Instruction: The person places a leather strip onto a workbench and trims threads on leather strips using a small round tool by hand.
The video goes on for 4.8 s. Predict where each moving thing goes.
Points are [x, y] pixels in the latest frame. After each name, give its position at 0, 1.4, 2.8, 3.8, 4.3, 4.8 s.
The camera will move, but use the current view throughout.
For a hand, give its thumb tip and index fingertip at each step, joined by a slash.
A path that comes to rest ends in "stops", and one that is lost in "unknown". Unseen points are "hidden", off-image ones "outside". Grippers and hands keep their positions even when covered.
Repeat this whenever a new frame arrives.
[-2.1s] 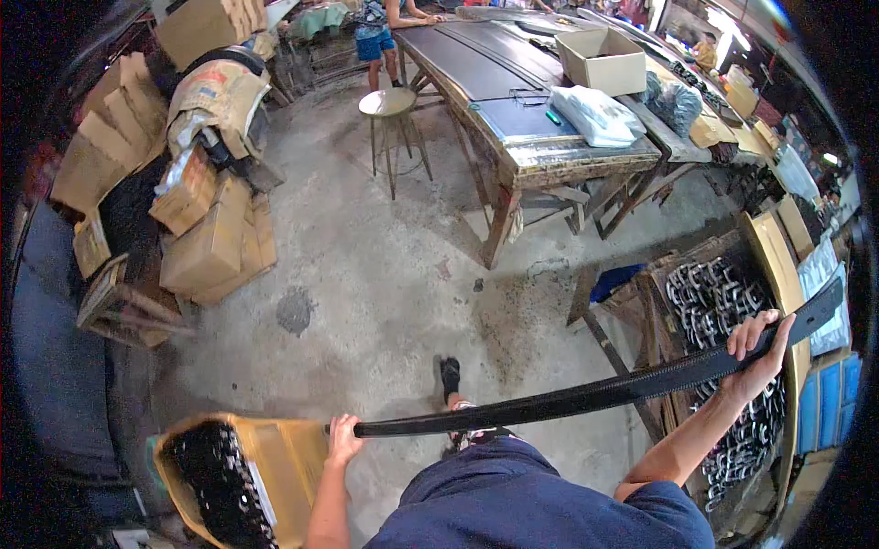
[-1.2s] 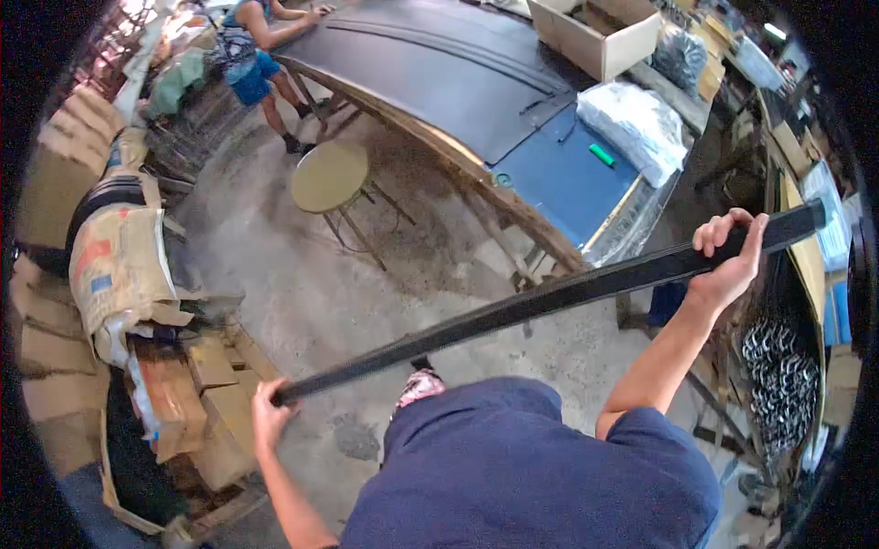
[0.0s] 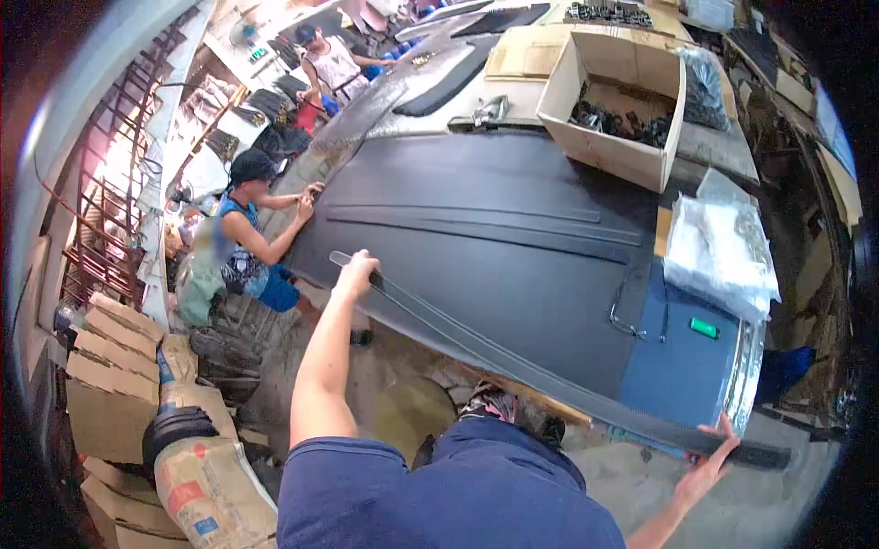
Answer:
black stitched leather strip with loose threads: [515, 368] [429, 299] [504, 301] stops
black-framed eyeglasses: [636, 327] [636, 327] [636, 327] [640, 289] [374, 304] [348, 334]
left hand: [365, 277]/[376, 272] [355, 314]/[348, 309] [388, 346]/[392, 349] [389, 310]/[402, 303] [359, 294]/[357, 274] [299, 321]/[293, 308]
right hand: [737, 439]/[727, 417] [537, 329]/[540, 329] [559, 397]/[564, 395] [660, 307]/[664, 303] [385, 308]/[387, 300] [343, 351]/[346, 341]

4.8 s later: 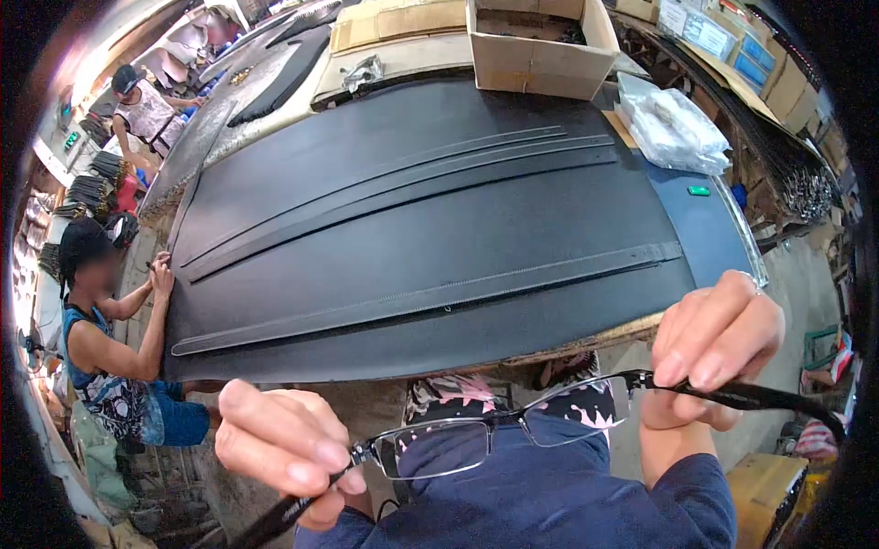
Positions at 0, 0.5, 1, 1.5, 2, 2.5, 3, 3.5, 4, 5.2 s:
black stitched leather strip with loose threads: [433, 298] [433, 298] [433, 298] [433, 298] [433, 298] [433, 298] [530, 271] [427, 305] [372, 306] [392, 275]
black-framed eyeglasses: [505, 419] [498, 507] hidden hidden hidden hidden hidden hidden hidden hidden
small round green tool: [710, 301] [710, 301] [710, 301] [710, 301] [711, 302] [721, 302] [732, 297] [722, 264] [629, 229] [589, 219]
left hand: [355, 501]/[302, 480] outside unknown
right hand: [644, 436]/[694, 386] [751, 471]/[780, 455] unknown

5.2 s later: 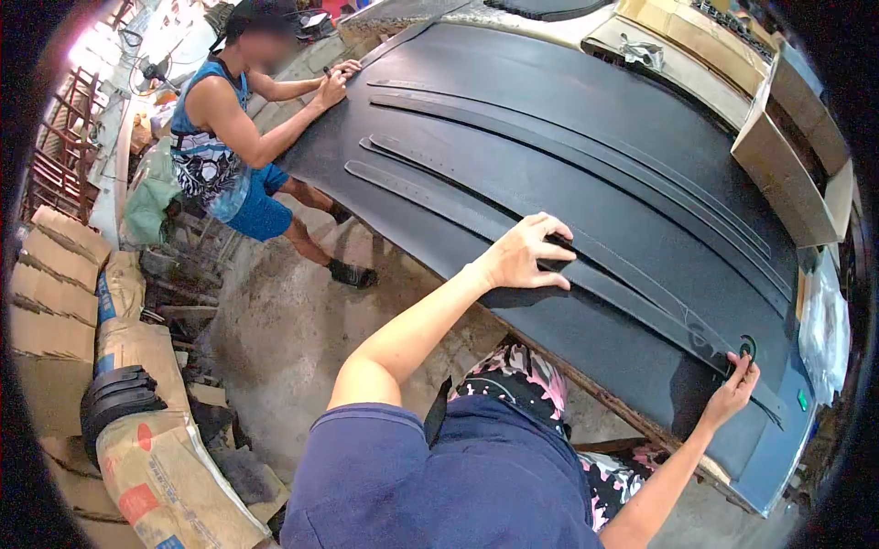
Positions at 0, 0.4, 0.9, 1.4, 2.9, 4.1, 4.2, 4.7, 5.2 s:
black stitched leather strip with loose threads: [593, 250] [588, 245] [606, 252] [600, 254] [605, 260] [628, 239] [629, 231] [638, 233] [657, 245]
small round green tool: [747, 349] [752, 364] [747, 370] [761, 366] [765, 360] [763, 358] stops
left hand: [563, 288]/[573, 257] [565, 291]/[569, 260] [566, 293]/[577, 263] [574, 285]/[566, 254] [567, 259]/[569, 229] [580, 232]/[582, 204] [581, 226]/[581, 202] [581, 223]/[578, 198] [582, 227]/[585, 205]
right hand: [746, 360]/[742, 356] [749, 375]/[742, 373] [750, 380]/[743, 377] [761, 377]/[755, 371] [767, 370]/[759, 367] [767, 367]/[760, 365] [766, 368]/[758, 370] [766, 370]/[760, 366] [764, 363]/[761, 358]

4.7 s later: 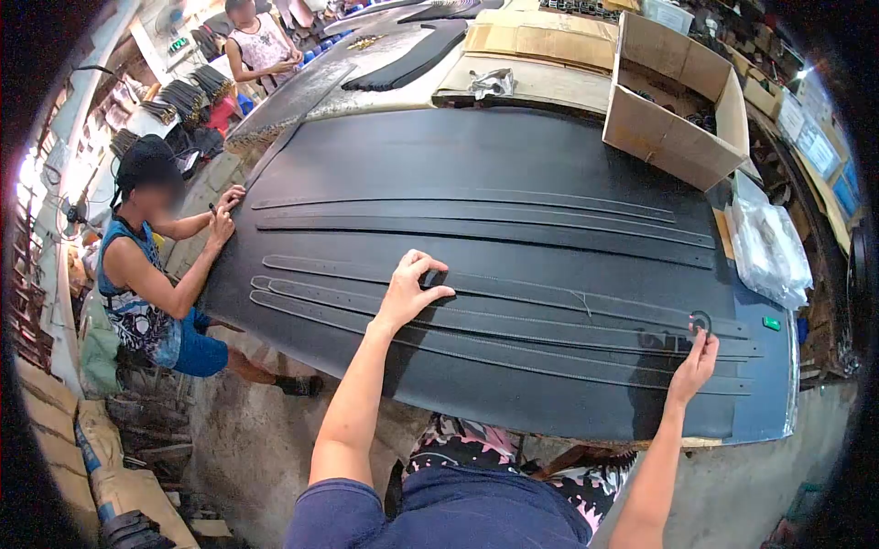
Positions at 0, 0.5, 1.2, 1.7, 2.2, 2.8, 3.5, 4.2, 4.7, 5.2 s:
black stitched leather strip with loose threads: [494, 288] [508, 290] [535, 294] [504, 287] [560, 295] stops
small round green tool: [699, 323] [695, 319] [746, 324] [716, 292] [673, 286] [684, 287] [675, 285] [678, 284] [648, 294] [602, 289]
left hand: [451, 292]/[442, 269] [454, 295]/[451, 274] [454, 292]/[451, 274] [456, 294]/[451, 275] [475, 281]/[471, 261] [582, 301]/[586, 289] [557, 296]/[561, 287] [596, 302]/[602, 285] [580, 281]/[575, 279] [581, 278]/[572, 280]
right hand: [704, 333]/[697, 332] [699, 329]/[695, 324] [738, 333]/[729, 325] [719, 301]/[709, 290] [678, 302]/[670, 292] [686, 300]/[677, 292] [680, 296]/[666, 288] [683, 296]/[670, 289] [649, 301]/[643, 312] [605, 298]/[610, 306]

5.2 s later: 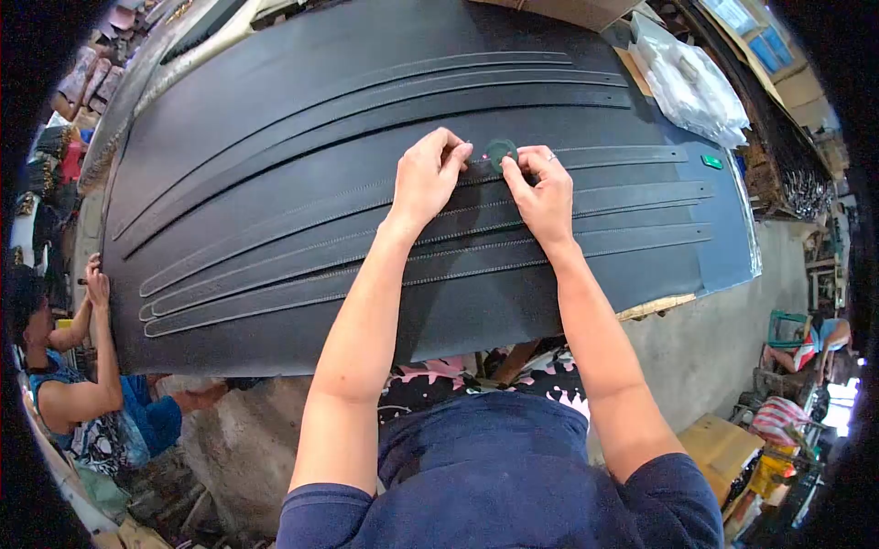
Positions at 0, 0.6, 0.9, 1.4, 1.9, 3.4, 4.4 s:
small round green tool: [500, 152] [495, 157] [494, 157] [490, 153] [479, 156] [493, 153] [493, 155]
left hand: [467, 147]/[457, 153] [467, 148]/[457, 154] [466, 146]/[458, 153] [439, 150]/[436, 159] [441, 150]/[437, 159] [449, 163]/[445, 146] [448, 164]/[450, 147]
right hand: [507, 163]/[517, 171] [500, 163]/[510, 169] [500, 164]/[510, 170] [494, 163]/[504, 169] [483, 166]/[495, 173] [499, 163]/[509, 169] [501, 163]/[511, 167]

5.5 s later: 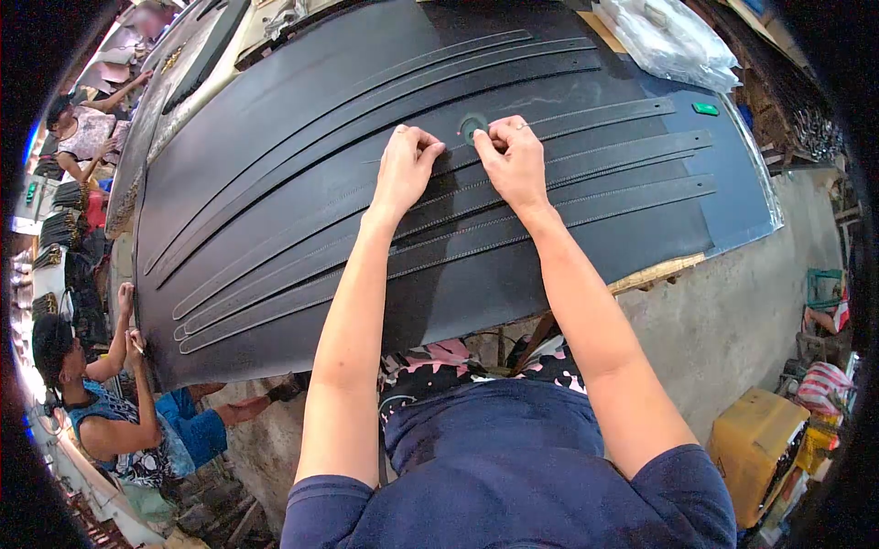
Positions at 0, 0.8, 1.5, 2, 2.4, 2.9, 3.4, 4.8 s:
small round green tool: [472, 128] [459, 143] [458, 142] [460, 138] [491, 110] [503, 99] [465, 129] [452, 144]
left hand: [440, 146]/[430, 145] [438, 148]/[430, 149] [419, 138]/[413, 142] [409, 149]/[418, 129] [394, 174]/[409, 153] [433, 185]/[444, 155] [422, 185]/[414, 158] [422, 183]/[411, 160]
right hand: [477, 133]/[489, 143] [465, 148]/[478, 153] [463, 149]/[477, 153] [468, 143]/[480, 148] [495, 118]/[498, 136] [509, 109]/[506, 107] [472, 137]/[479, 139] [460, 151]/[471, 153]

